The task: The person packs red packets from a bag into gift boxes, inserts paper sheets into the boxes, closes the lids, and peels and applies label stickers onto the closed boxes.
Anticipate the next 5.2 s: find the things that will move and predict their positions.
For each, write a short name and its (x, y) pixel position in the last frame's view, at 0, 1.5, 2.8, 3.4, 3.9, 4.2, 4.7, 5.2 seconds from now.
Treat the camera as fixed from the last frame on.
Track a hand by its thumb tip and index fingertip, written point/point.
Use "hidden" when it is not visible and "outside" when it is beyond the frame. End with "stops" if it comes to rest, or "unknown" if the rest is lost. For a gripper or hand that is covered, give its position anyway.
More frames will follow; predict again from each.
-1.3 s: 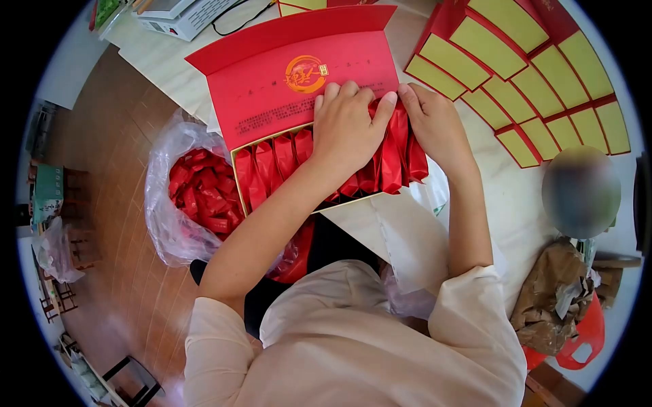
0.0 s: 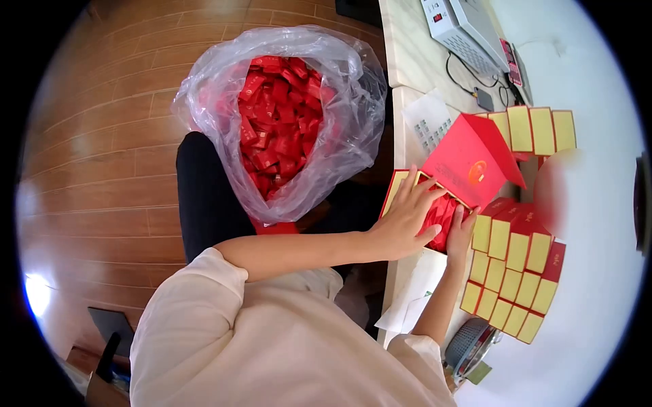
bunch of red packets: hidden (289, 81) (316, 176) (498, 275) (505, 235) (502, 229) (505, 224) (490, 230)
left hand: (434, 227)/(441, 191) (246, 134)/(251, 135) (317, 155)/(328, 144) (460, 315)/(487, 233) (467, 231)/(475, 228) (465, 230)/(471, 227) (464, 228)/(473, 224) (466, 224)/(472, 221)
right hand: (460, 207)/(478, 206) (296, 90)/(303, 83) (337, 184)/(319, 179) (469, 263)/(502, 253) (495, 228)/(517, 223) (492, 225)/(511, 219) (494, 220)/(513, 212) (481, 228)/(497, 218)

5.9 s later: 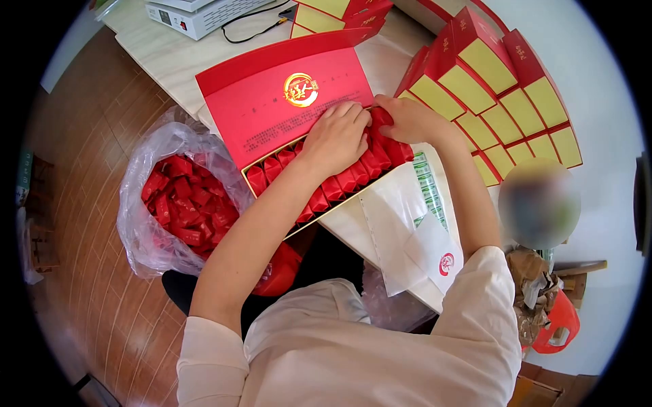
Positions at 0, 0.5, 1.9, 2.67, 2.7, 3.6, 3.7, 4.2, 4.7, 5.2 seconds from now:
translucent paper sheet with red logo: (438, 259) (438, 259) (438, 259) (438, 259) (438, 259) (438, 263) (449, 257) (393, 186) (309, 164) (304, 167)
left hand: (363, 137)/(365, 124) (343, 96)/(337, 87) (353, 180)/(351, 160) (350, 175)/(373, 137) (350, 174)/(372, 137) (354, 179)/(370, 139) (357, 177)/(368, 136) (237, 133)/(247, 120) (213, 167)/(214, 154) (228, 154)/(224, 134)
right hand: (382, 128)/(376, 106) (354, 101)/(373, 76) (378, 87)/(376, 96) (459, 256)/(468, 239) (459, 265)/(471, 247) (458, 261)/(465, 257) (482, 253)/(483, 246) (435, 146)/(433, 141) (335, 119)/(324, 114) (344, 105)/(338, 91)

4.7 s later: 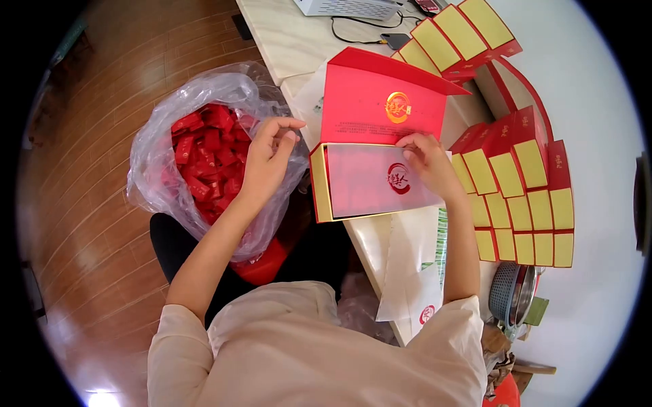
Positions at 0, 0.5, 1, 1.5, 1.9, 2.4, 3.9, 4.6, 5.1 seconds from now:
white QR code sticker: hidden hidden hidden hidden hidden hidden (319, 104) (322, 105) (335, 92)
sheet of white QR code stickers: (311, 97) (311, 97) (311, 97) (311, 97) (311, 97) (311, 97) (331, 102) (337, 103) (337, 101)
left hand: (291, 136)/(298, 126) (314, 133)/(318, 114) (346, 96)/(342, 77) (345, 100)/(348, 86) (380, 198)/(373, 166) (363, 215)/(378, 170) (311, 111)/(301, 93) (315, 111)/(303, 92) (319, 115)/(300, 89)
right hand: (409, 152)/(403, 144) (424, 146)/(426, 132) (447, 175)/(447, 166) (457, 169)/(454, 163) (509, 184)/(491, 172) (462, 141)/(441, 136) (321, 107)/(320, 101) (323, 103)/(326, 99) (335, 87)/(333, 84)

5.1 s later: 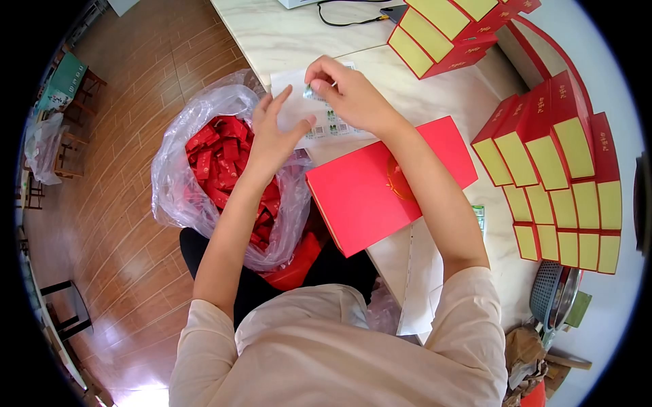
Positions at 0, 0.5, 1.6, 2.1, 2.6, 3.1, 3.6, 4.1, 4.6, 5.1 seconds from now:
red and gold gift box: (390, 183) (390, 183) (389, 190) (388, 190) (388, 192) (390, 193) (395, 190) (396, 182) (413, 159) (405, 148)
white QR code sticker: (316, 93) (307, 108) (323, 174) (322, 176) (321, 175) (323, 173) (328, 174) (330, 171) hidden hidden
sheet of white QR code stickers: (318, 104) (402, 63) stops
left hand: (308, 120)/(286, 94) (289, 130)/(287, 130) (302, 181)/(313, 167) (305, 180)/(316, 166) (305, 180)/(316, 165) (321, 180)/(326, 161) (316, 160)/(333, 165) (304, 194)/(318, 186) (326, 225)/(357, 199) (347, 239)/(339, 196)
right hand: (315, 86)/(312, 83) (297, 112)/(288, 107) (337, 169)/(331, 142) (339, 174)/(331, 144) (338, 173)/(330, 144) (335, 170)/(328, 141) (352, 149)/(347, 132) (355, 141)/(349, 132) (387, 233)/(415, 204) (492, 156)/(484, 151)

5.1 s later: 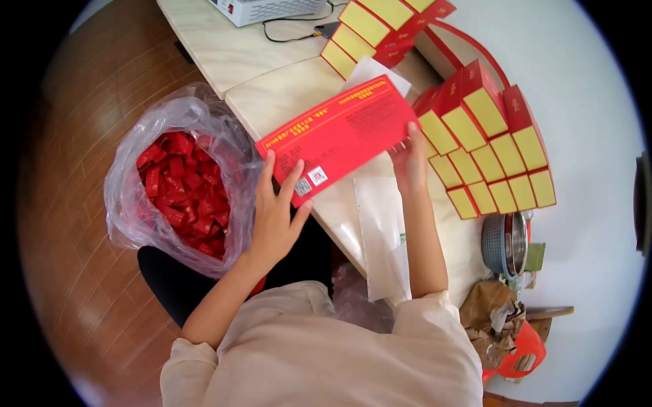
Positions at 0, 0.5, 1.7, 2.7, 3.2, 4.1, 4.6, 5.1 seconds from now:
red and gold gift box: (341, 137) (323, 143) stops
green label sticker: hidden hidden hidden hidden hidden (423, 254) (419, 198) (334, 158)
left hand: (310, 203)/(300, 164) (308, 189)/(300, 157) (375, 253)/(385, 230) (376, 253)/(384, 230) (376, 254)/(383, 230) (375, 254)/(383, 230) (363, 241)/(373, 225) (307, 185)/(307, 170)
right hand: (414, 126)/(407, 125) (424, 207)/(430, 200) (414, 238)/(421, 233) (410, 236)/(419, 229) (411, 235)/(419, 229) (420, 240)/(419, 239) (421, 201)/(420, 200) (334, 155)/(336, 153)

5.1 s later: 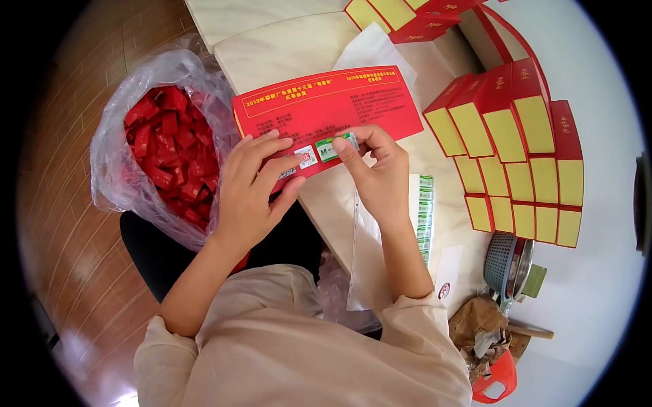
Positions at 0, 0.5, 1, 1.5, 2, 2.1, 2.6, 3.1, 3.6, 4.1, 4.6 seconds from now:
red and gold gift box: (326, 120) (325, 124) (325, 122) (324, 122) (321, 109) (319, 111) (326, 119) (285, 73) outside outside outside
green label sticker: (335, 147) (335, 147) (335, 147) (334, 147) (340, 146) (338, 146) (330, 148) (257, 134) (554, 27) hidden hidden
left hand: (294, 179)/(294, 160) (292, 178)/(293, 161) (295, 179)/(296, 160) (293, 178)/(294, 159) (321, 182)/(334, 139) (337, 190)/(356, 139) (260, 122)/(218, 78) (187, 150)/(219, 126) (314, 205)/(313, 144) (310, 223)/(320, 186) (308, 222)/(322, 187)
right hand: (336, 143)/(340, 139) (335, 143)/(339, 141) (333, 145)/(340, 142) (326, 152)/(340, 140) (393, 123)/(401, 112) (399, 122)/(407, 111) (401, 115)/(408, 112) (346, 115)/(452, 73) (557, 43)/(543, 23) unknown

